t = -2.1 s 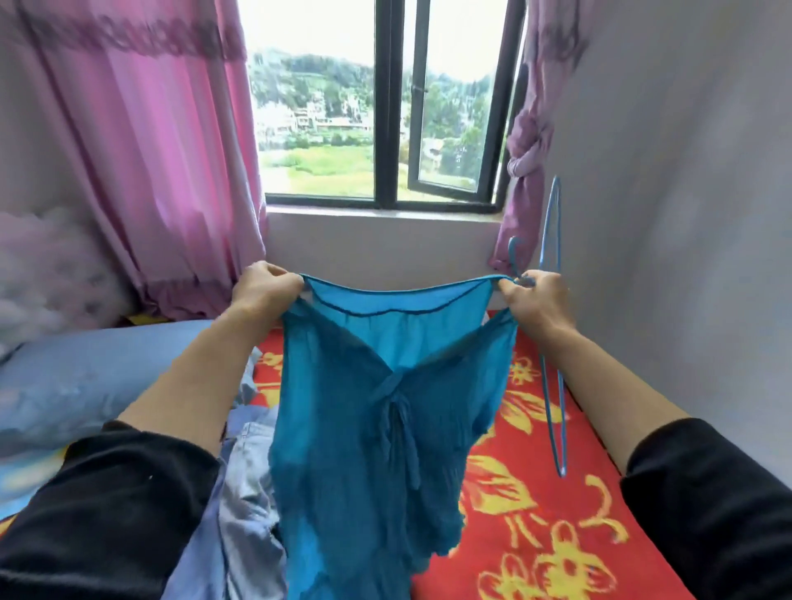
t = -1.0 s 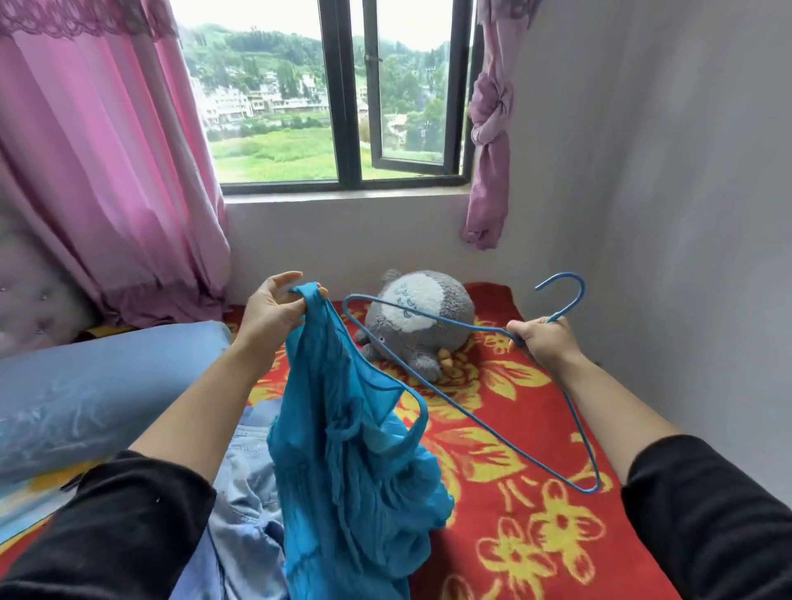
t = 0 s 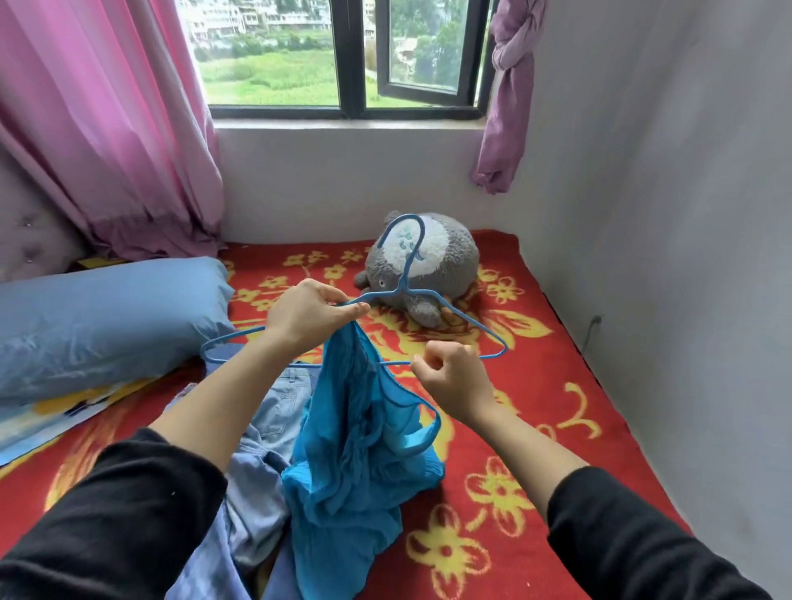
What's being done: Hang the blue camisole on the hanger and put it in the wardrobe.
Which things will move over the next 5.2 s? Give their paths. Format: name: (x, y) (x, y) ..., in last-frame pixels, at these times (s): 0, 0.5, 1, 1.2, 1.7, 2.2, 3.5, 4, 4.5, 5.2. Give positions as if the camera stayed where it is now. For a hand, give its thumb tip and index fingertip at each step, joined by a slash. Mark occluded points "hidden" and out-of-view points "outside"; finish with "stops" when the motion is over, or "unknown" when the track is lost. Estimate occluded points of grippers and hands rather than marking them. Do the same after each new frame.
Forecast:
blue camisole: (356, 458) (348, 474) (372, 458) (375, 444) (364, 412) (339, 384) hidden hidden hidden hidden
blue hanger: (377, 322) (358, 335) (329, 359) (328, 340) (334, 298) (290, 229) hidden hidden hidden hidden
left hand: (371, 302)/(357, 316) (327, 324)/(319, 336) (296, 356)/(294, 359) (301, 338)/(293, 355) (304, 295)/(301, 306) (208, 256)/(212, 252) unknown
right hand: (416, 357)/(436, 373) (429, 415)/(423, 416) (479, 379)/(479, 372) (460, 352)/(464, 351) (420, 277)/(432, 283) (345, 175)/(354, 212) unknown

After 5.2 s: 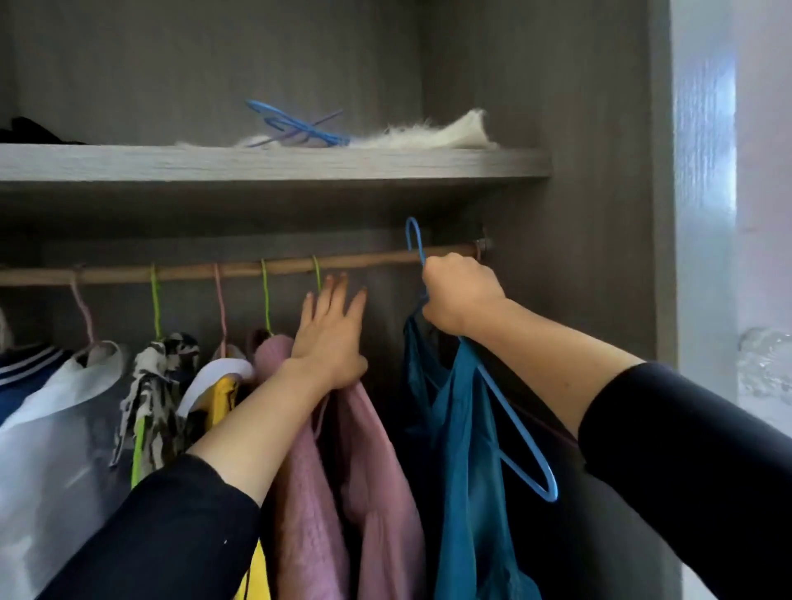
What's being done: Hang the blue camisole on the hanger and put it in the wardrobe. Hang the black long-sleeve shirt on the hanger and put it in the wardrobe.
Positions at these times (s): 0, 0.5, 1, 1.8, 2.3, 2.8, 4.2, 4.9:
blue camisole: (468, 482) (412, 416) (419, 445) stops
blue hanger: (464, 346) (392, 342) (390, 352) (390, 352) (390, 352) (390, 352) hidden hidden
pink hanger: (526, 414) (526, 414) (526, 414) (455, 321) (501, 404) outside hidden hidden
left hand: (359, 354)/(361, 279) (350, 316)/(336, 245) (348, 317)/(335, 246) (363, 313)/(336, 247) (380, 314)/(351, 261) outside/(585, 542) unknown
right hand: (427, 296)/(425, 284) (383, 305)/(385, 297) (393, 290)/(405, 307) (438, 276)/(442, 282) (459, 313)/(460, 329) outside unknown

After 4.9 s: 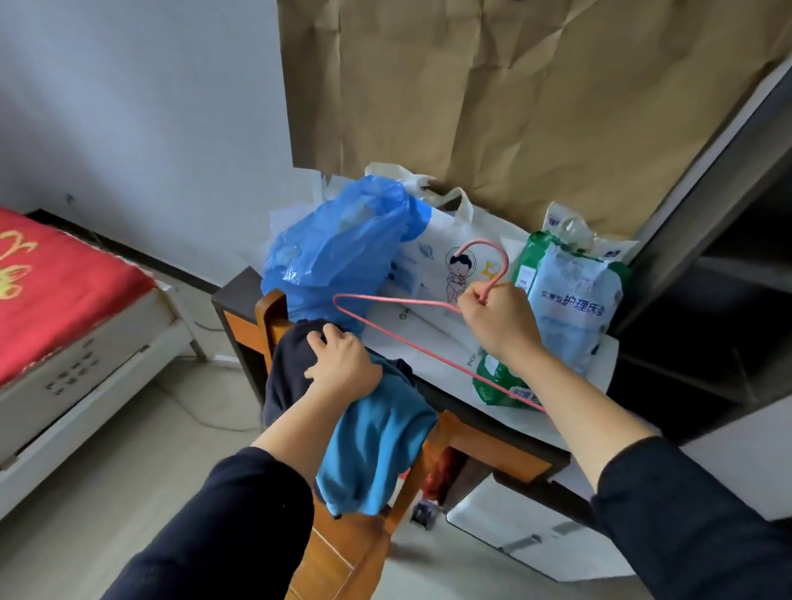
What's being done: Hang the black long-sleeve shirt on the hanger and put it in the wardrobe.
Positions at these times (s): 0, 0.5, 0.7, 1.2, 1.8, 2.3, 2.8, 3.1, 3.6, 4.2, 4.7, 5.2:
pink hanger: (452, 328) (426, 343) (439, 355) (229, 397) outside outside outside outside hidden hidden outside hidden
black and teal long-sleeve shirt: (353, 414) (370, 420) (354, 445) hidden hidden hidden hidden hidden hidden hidden hidden hidden
left hand: (374, 360)/(346, 341) (357, 339)/(342, 344) (340, 345)/(325, 354) outside outside unknown
right hand: (467, 297)/(479, 320) (430, 392)/(411, 359) (415, 416)/(425, 385) (76, 556)/(142, 505) outside outside unknown

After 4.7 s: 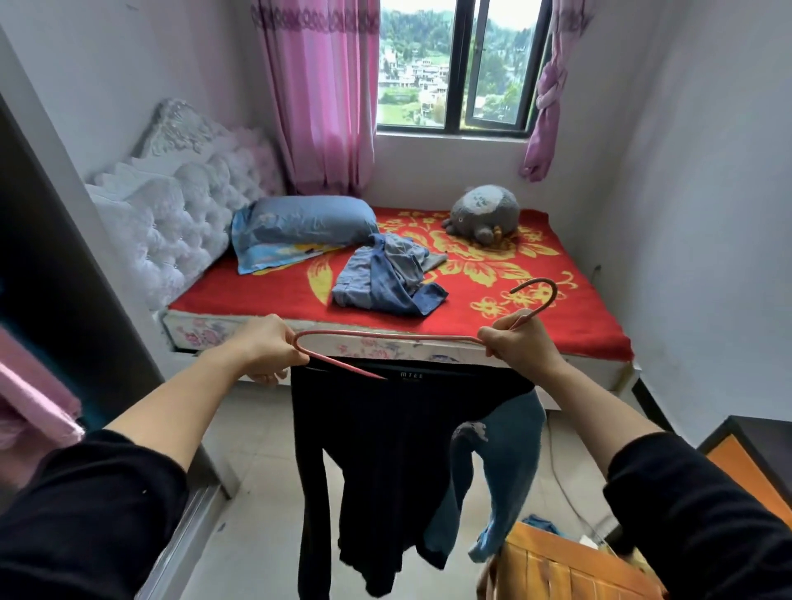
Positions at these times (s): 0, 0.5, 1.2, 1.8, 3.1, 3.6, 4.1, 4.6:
pink hanger: (445, 349) (444, 329) (393, 307) (300, 315) outside outside outside outside
black and teal long-sleeve shirt: (408, 458) (420, 428) (394, 441) (332, 417) (42, 217) outside outside outside
left hand: (303, 356)/(294, 366) (330, 328)/(330, 328) (322, 315)/(307, 338) (229, 323)/(232, 337) outside outside outside outside
right hand: (480, 334)/(487, 354) (459, 302)/(472, 321) (388, 283)/(404, 295) (302, 304)/(349, 308) outside outside outside outside

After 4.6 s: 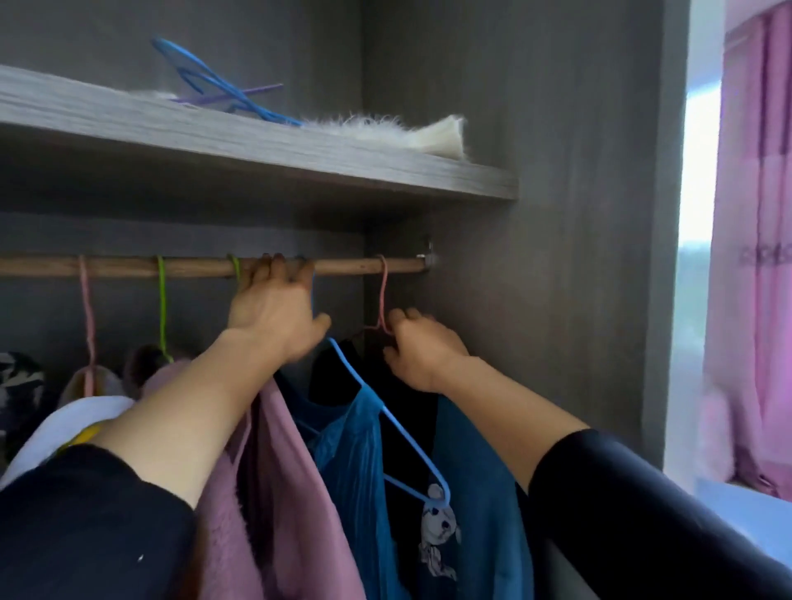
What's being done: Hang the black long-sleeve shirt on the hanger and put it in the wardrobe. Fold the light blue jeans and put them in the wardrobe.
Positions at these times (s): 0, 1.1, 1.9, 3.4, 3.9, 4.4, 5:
black and teal long-sleeve shirt: (452, 495) outside hidden hidden hidden hidden hidden
left hand: (329, 313)/(308, 253) outside unknown

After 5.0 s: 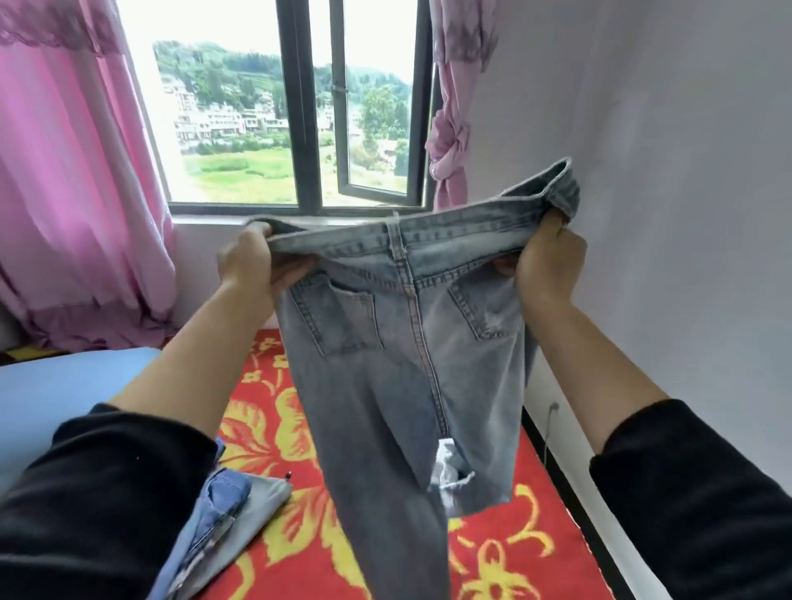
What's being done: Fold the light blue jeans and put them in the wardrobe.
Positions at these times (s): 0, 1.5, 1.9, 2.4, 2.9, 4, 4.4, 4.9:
light blue ripped jeans: (415, 371) outside outside outside outside outside outside outside
left hand: (273, 231)/(285, 231) outside outside outside outside outside outside outside
right hand: (560, 211)/(521, 232) outside outside outside outside outside outside outside

